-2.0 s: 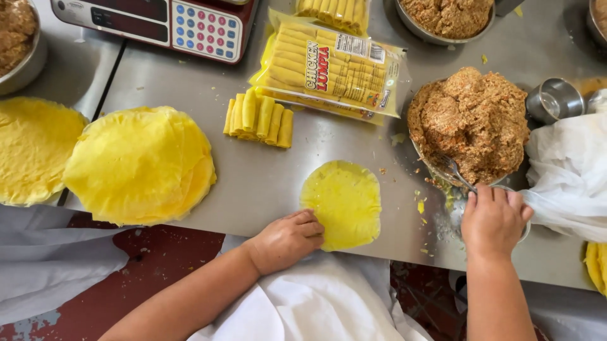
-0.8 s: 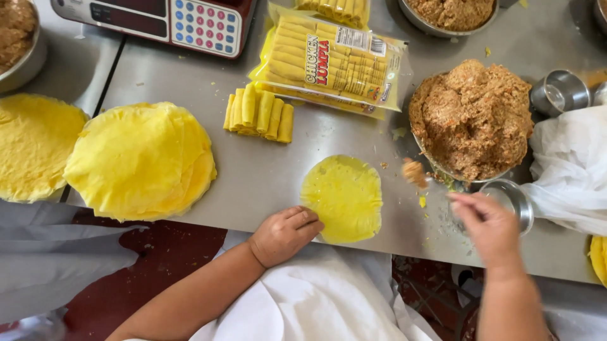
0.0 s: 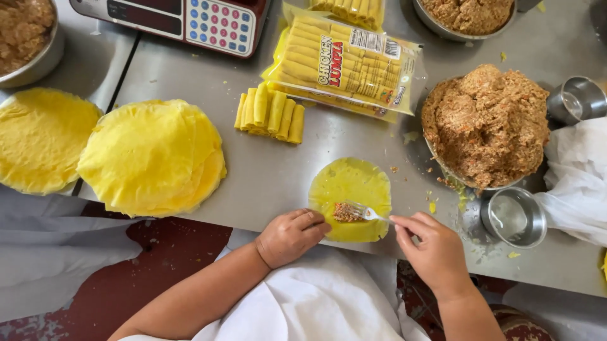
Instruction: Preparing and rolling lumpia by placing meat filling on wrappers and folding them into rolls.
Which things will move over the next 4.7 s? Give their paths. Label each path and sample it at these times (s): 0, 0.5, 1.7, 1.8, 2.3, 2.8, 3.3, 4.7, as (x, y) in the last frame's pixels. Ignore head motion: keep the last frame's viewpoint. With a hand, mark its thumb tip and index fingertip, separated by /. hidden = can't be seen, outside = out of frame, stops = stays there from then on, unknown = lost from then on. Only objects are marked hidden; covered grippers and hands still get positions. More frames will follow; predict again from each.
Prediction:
metal fork: (372, 215) (458, 176) (482, 191) stops
yellow lumpia wrapper: (350, 200) (348, 199) (352, 184) (352, 186) (350, 180) (355, 181) (356, 178) (360, 161)
left hand: (325, 232)/(329, 226) (322, 231)/(335, 223) (335, 192)/(327, 188) (334, 195)/(330, 194) (337, 198)/(341, 189) (346, 202)/(348, 197) (349, 185)/(347, 180) (351, 150)/(350, 150)
right hand: (398, 230)/(390, 219) (476, 194)/(467, 180) (368, 198)/(368, 192) (371, 204)/(370, 194) (361, 215)/(352, 203) (364, 211)/(359, 197) (362, 199)/(367, 181) (375, 163)/(373, 157)

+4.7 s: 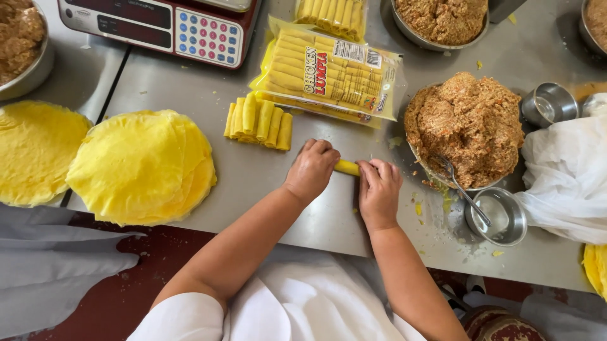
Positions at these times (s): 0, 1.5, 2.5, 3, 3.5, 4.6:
yellow lumpia wrapper: (346, 168) (256, 104) (257, 114) stops
yellow lumpia wrapper: hidden hidden (142, 166) outside (338, 250) (337, 214)
left hand: (338, 157)/(337, 157) (267, 102)/(256, 90) (170, 180)/(163, 179) outside (338, 238)/(338, 204) (324, 241)/(324, 211)
right hand: (361, 169)/(359, 164) (316, 199)/(315, 184) (314, 201)/(312, 190) (317, 201)/(314, 191) (339, 232)/(343, 234) (494, 207)/(489, 214)

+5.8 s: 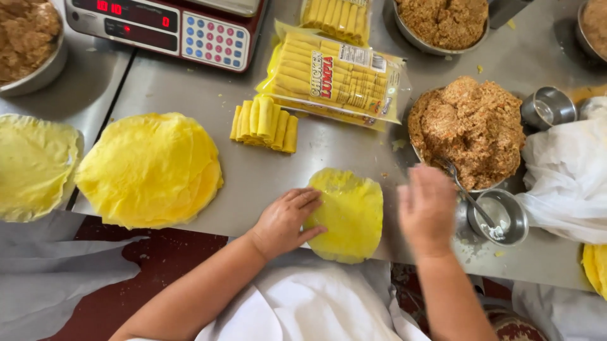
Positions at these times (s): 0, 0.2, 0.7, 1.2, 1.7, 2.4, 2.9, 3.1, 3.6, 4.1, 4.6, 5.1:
metal fork: (469, 197) (460, 184) (453, 133) (441, 137) (480, 182) (458, 159) (448, 169) (453, 183) (365, 233) (363, 224) (454, 174) (464, 190)
yellow lumpia wrapper: (344, 215) (344, 215) (344, 215) (344, 215) (344, 215) (344, 215) (344, 215) (344, 215) (344, 215) (344, 215) (343, 213) (346, 195)
left hand: (326, 230)/(320, 202) (340, 216)/(344, 194) (346, 220)/(347, 178) (347, 221)/(347, 178) (347, 221)/(347, 180) (339, 226)/(340, 188) (321, 251)/(329, 234) (319, 249)/(324, 239) (318, 242)/(321, 239) (318, 245)/(321, 241) (332, 234)/(331, 230) (348, 224)/(345, 203)
right hand: (401, 186)/(410, 170) (465, 200)/(470, 188) (475, 147)/(461, 133) (466, 155)/(448, 138) (499, 210)/(490, 190) (477, 181)/(465, 167) (458, 183)/(455, 173) (461, 188)/(458, 181) (384, 253)/(377, 239) (385, 237)/(375, 227) (469, 192)/(461, 177) (345, 225)/(351, 205)

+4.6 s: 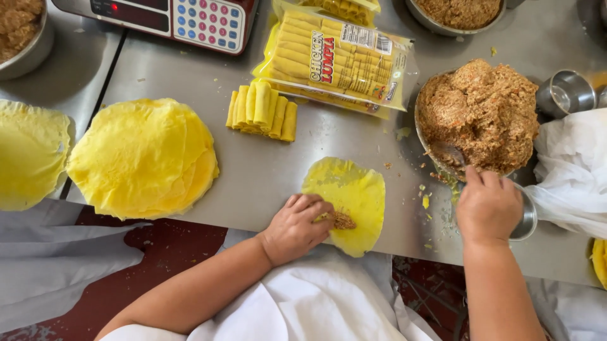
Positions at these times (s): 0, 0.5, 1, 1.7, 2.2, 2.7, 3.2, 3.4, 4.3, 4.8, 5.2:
metal fork: (462, 165) (470, 181) stops
yellow lumpia wrapper: (344, 205) (348, 186) (347, 189) (345, 183) (347, 185) (349, 179) (353, 174) (349, 172) (349, 190) (348, 183) (311, 142)
left hand: (331, 226)/(331, 222) (349, 215)/(347, 194) (325, 205)/(323, 194) (335, 205)/(340, 197) (339, 211)/(344, 203) (337, 188)/(337, 184) (341, 175)/(344, 167) (341, 176)/(341, 168) (342, 194)/(344, 183) (347, 188)/(346, 172) (323, 130)/(316, 115)
right hand: (477, 183)/(469, 167) (346, 216)/(353, 195) (361, 209)/(360, 203) (352, 221)/(345, 203) (349, 218)/(347, 200) (349, 209)/(352, 197) (364, 186)/(359, 176) (359, 183)/(360, 171) (343, 199)/(349, 182) (346, 192)/(356, 172) (337, 194)/(341, 175)

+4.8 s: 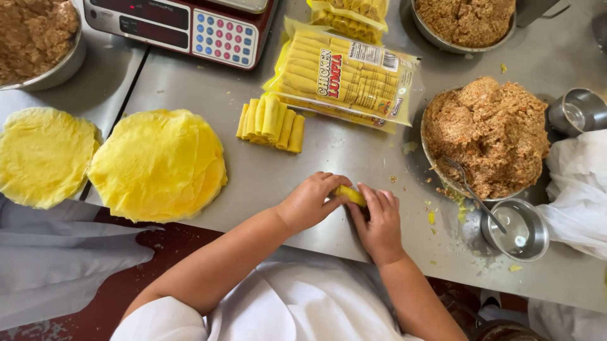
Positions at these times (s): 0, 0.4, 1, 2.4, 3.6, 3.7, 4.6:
yellow lumpia wrapper: (350, 195) (316, 154) (311, 136) stops
yellow lumpia wrapper: hidden hidden hidden (160, 164) (355, 205) (343, 225) (342, 221)
left hand: (350, 200)/(349, 185) (328, 142)/(322, 128) (310, 177)/(312, 169) (169, 143)/(167, 139) (312, 209)/(312, 205) (301, 226)/(302, 226) (333, 257)/(332, 198)
right hand: (349, 203)/(359, 184) (339, 206)/(344, 187) (337, 207)/(340, 192) (337, 205)/(340, 195) (387, 255)/(377, 245) (368, 280)/(357, 260) (339, 219)/(343, 183)

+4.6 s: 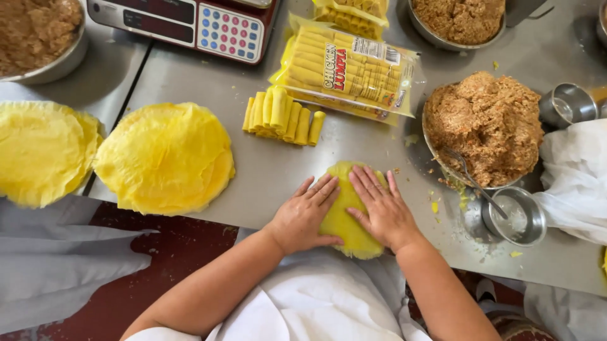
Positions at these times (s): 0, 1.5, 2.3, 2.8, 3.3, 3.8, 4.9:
metal fork: (477, 187) (471, 179) (404, 219) (485, 172) stops
yellow lumpia wrapper: (351, 209) (356, 209) (356, 209) (362, 194) (358, 194) (359, 191) (360, 186)
left hand: (341, 247)/(339, 189) (327, 235)/(331, 230) (324, 235)/(329, 229) (347, 199)/(342, 193) (337, 222)/(339, 212) (332, 205)/(330, 203) (350, 213)/(353, 204)
right hand: (346, 209)/(349, 174) (480, 197)/(476, 185) (417, 239)/(409, 228) (435, 192)/(435, 172) (355, 230)/(359, 215) (377, 225)/(377, 212) (355, 219)/(355, 201)

